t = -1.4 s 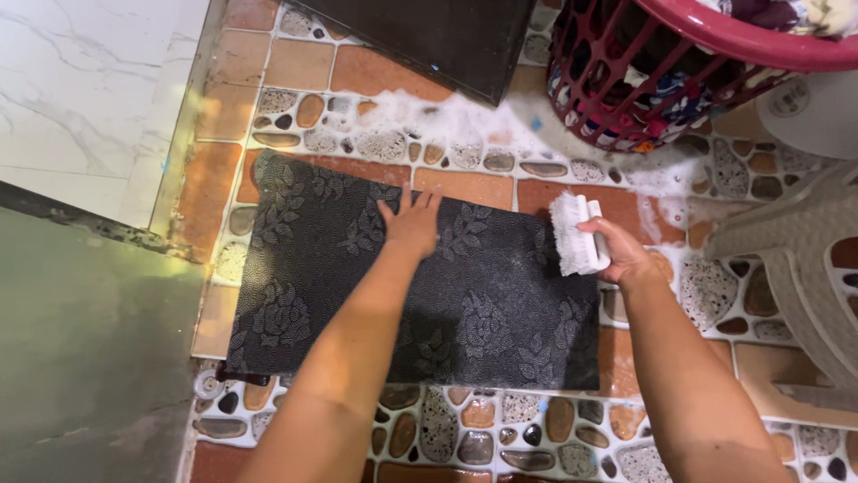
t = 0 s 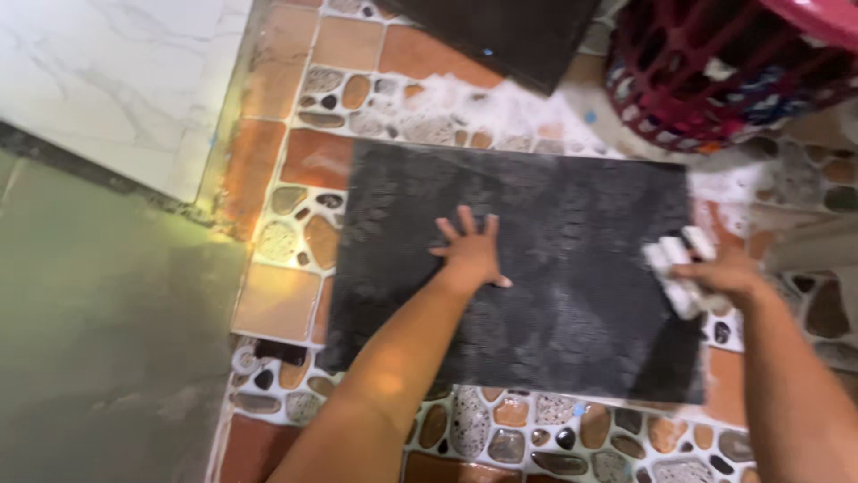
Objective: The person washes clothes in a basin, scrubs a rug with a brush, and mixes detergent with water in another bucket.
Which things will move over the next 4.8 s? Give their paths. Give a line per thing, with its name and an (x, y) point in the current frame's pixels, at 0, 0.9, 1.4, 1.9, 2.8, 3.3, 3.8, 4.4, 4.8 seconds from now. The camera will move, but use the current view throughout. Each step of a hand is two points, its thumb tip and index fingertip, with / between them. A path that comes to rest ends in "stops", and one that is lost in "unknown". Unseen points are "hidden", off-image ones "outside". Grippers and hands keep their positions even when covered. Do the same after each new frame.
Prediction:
white scrub brush: (680, 271) (363, 148) (357, 147) (418, 269) (465, 138) (493, 273) (506, 293) (554, 182) (587, 266)
left hand: (507, 287)/(491, 215) (344, 305)/(315, 230) (339, 271)/(335, 222) (358, 265)/(370, 221) (413, 282)/(372, 223) (410, 270)/(370, 223) (414, 279)/(366, 220) (414, 282)/(368, 220) (519, 288)/(512, 206)
right hand: (675, 269)/(710, 207) (372, 170)/(370, 133) (366, 167)/(361, 125) (432, 294)/(424, 255) (467, 161)/(474, 121) (509, 297)/(509, 267) (513, 315)/(515, 283) (562, 211)/(573, 179) (600, 290)/(603, 259)

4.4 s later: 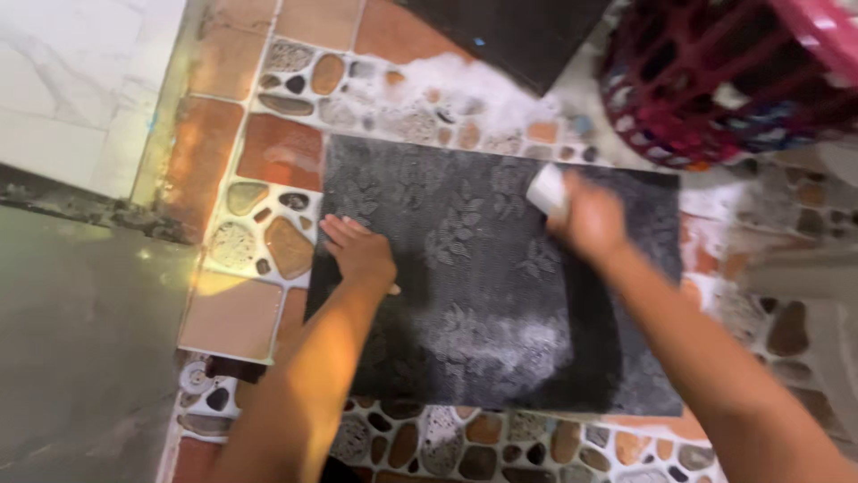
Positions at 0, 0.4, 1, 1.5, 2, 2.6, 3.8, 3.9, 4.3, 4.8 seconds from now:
white scrub brush: (548, 192) (573, 282) (610, 355) (623, 259) (664, 355) (415, 309) (529, 270) (528, 263) (519, 278) (519, 278)
left hand: (393, 288)/(344, 219) (504, 302)/(502, 214) (506, 302)/(506, 213) (505, 301)/(507, 211) (430, 315)/(472, 259) (312, 335)/(361, 251) (376, 307)/(399, 242) (385, 323)/(410, 244) (445, 337)/(436, 321) unknown
right hand: (554, 223)/(569, 191) (585, 307)/(591, 277) (618, 371)/(624, 344) (624, 288)/(646, 260) (649, 371)/(688, 357) (413, 334)/(438, 322) (515, 280)/(552, 261) (515, 279)/(551, 261) (506, 306)/(563, 233) unknown

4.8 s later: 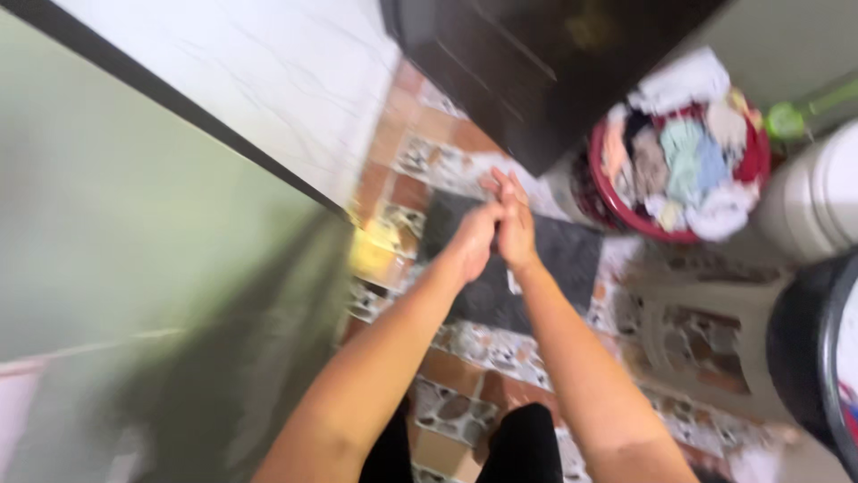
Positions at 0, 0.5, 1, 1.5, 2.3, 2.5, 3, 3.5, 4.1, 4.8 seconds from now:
translucent plastic trash bag: hidden hidden hidden (85, 213) (85, 213) (85, 213) (85, 213) (107, 250) (28, 224) outside
left hand: (508, 204)/(518, 207) (397, 110)/(367, 87) (295, 17)/(264, 30) outside/(153, 24) (89, 134)/(112, 135) (75, 154)/(89, 153) (127, 216)/(146, 226) (145, 306)/(163, 322) (70, 326)/(78, 324) (84, 253)/(84, 259)
right hand: (510, 188)/(492, 173) (436, 140)/(430, 84) (322, 5)/outside outside (82, 124)/(83, 137) (67, 146)/(61, 165) (82, 269)/(79, 300) (124, 336)/(130, 363) (61, 336)/(78, 343) outside

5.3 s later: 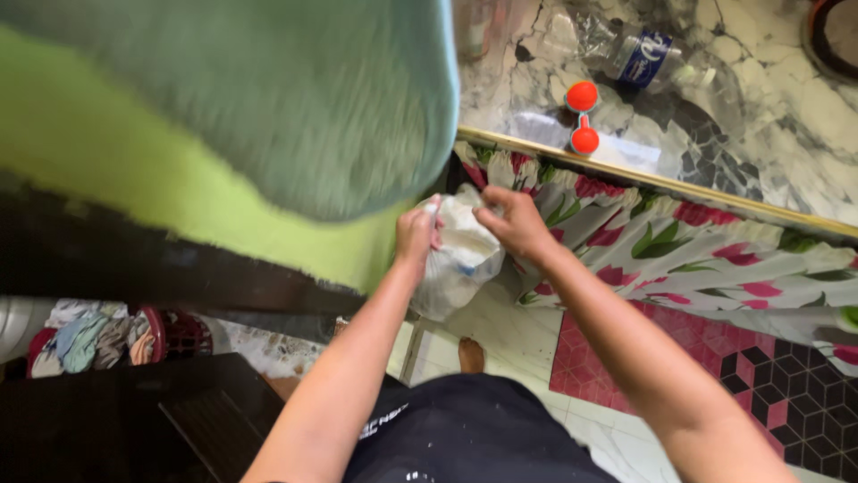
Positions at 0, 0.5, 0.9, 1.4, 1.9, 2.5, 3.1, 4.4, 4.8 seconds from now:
translucent plastic trash bag: (456, 255) (480, 305) (478, 305) (473, 311) (516, 284) (498, 311) (524, 277) (574, 310) (551, 279)
left hand: (436, 205)/(441, 219) (472, 193)/(479, 212) (501, 194)/(513, 219) (504, 208)/(513, 221) (514, 254)/(523, 240) (528, 269)/(521, 261) (556, 269)/(530, 274) (559, 264)/(557, 268) (561, 246)/(583, 226)
right hand: (476, 212)/(483, 206) (509, 247)/(484, 233) (511, 263)/(484, 254) (506, 268)/(491, 261) (546, 215)/(549, 221) (527, 249)/(531, 251) (570, 221)/(591, 240) (623, 231)/(640, 254) (600, 288)/(617, 293)

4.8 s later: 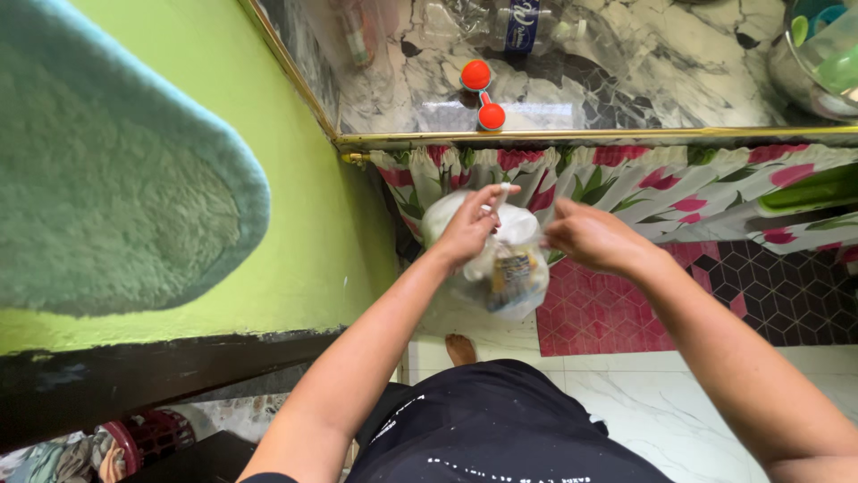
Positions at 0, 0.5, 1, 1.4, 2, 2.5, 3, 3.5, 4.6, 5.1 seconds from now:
translucent plastic trash bag: (496, 255) (485, 268) (454, 234) (488, 251) (458, 265) (459, 273) (448, 273) (439, 280) (451, 261) (451, 261)
left hand: (499, 220)/(512, 195) (510, 205)/(511, 175) (475, 195)/(464, 187) (490, 224)/(483, 202) (464, 249)/(464, 244) (459, 255)/(456, 251) (444, 255)/(446, 250) (418, 273)/(411, 269) (424, 271)/(413, 263) (325, 381)/(318, 357)
right hand: (546, 248)/(563, 247) (512, 202)/(499, 188) (473, 209)/(473, 204) (493, 197)/(488, 206) (475, 250)/(492, 249) (473, 245)/(488, 244) (468, 241)/(485, 243) (453, 245)/(459, 242) (433, 291)/(429, 263) (324, 419)/(301, 364)

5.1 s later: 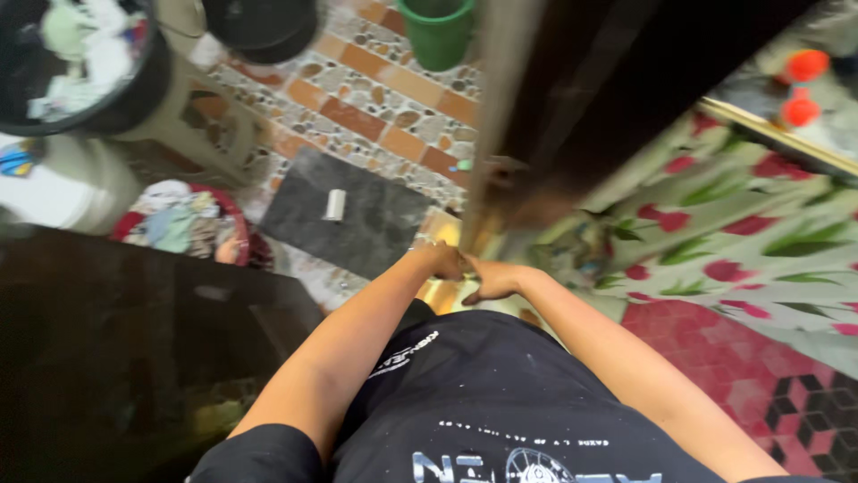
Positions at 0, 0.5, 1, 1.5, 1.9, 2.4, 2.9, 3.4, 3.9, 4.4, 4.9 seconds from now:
red garment with white trim: (138, 34) (138, 34) (138, 34) (138, 34) (138, 34) (142, 32) (164, 76) (125, 43) (41, 2) (95, 55) (141, 84)
white garment: (107, 60) (107, 60) (107, 60) (107, 60) (107, 60) (116, 75) (125, 95) (79, 52) (22, 32) (50, 66) (100, 79)
pale green bra: (64, 30) (64, 30) (64, 30) (64, 30) (64, 30) (64, 30) (64, 30) (64, 30) (64, 30) (103, 69) (69, 52)
white and teal shower head: hidden hidden (62, 92) (62, 92) (62, 92) (62, 92) (62, 92) (62, 92) (62, 92) (78, 94) (39, 75)
left hand: (461, 279)/(458, 256) (299, 168)/(279, 145) (197, 129)/(172, 124) (193, 68)/(172, 72) (150, 17)/(126, 20) (166, 46)/(117, 78) (149, 95)/(127, 108) (105, 75)/(132, 93) (8, 17)/(16, 18) (50, 55)/(68, 72) (99, 56)/(120, 83)
right hand: (464, 307)/(454, 252) (342, 200)/(352, 144) (239, 125)/(230, 71) (218, 12)/outside outside (122, 8)/outside (159, 57)/(143, 59) (81, 16)/(81, 17) outside (99, 54)/(81, 62) (43, 28)/(53, 48)

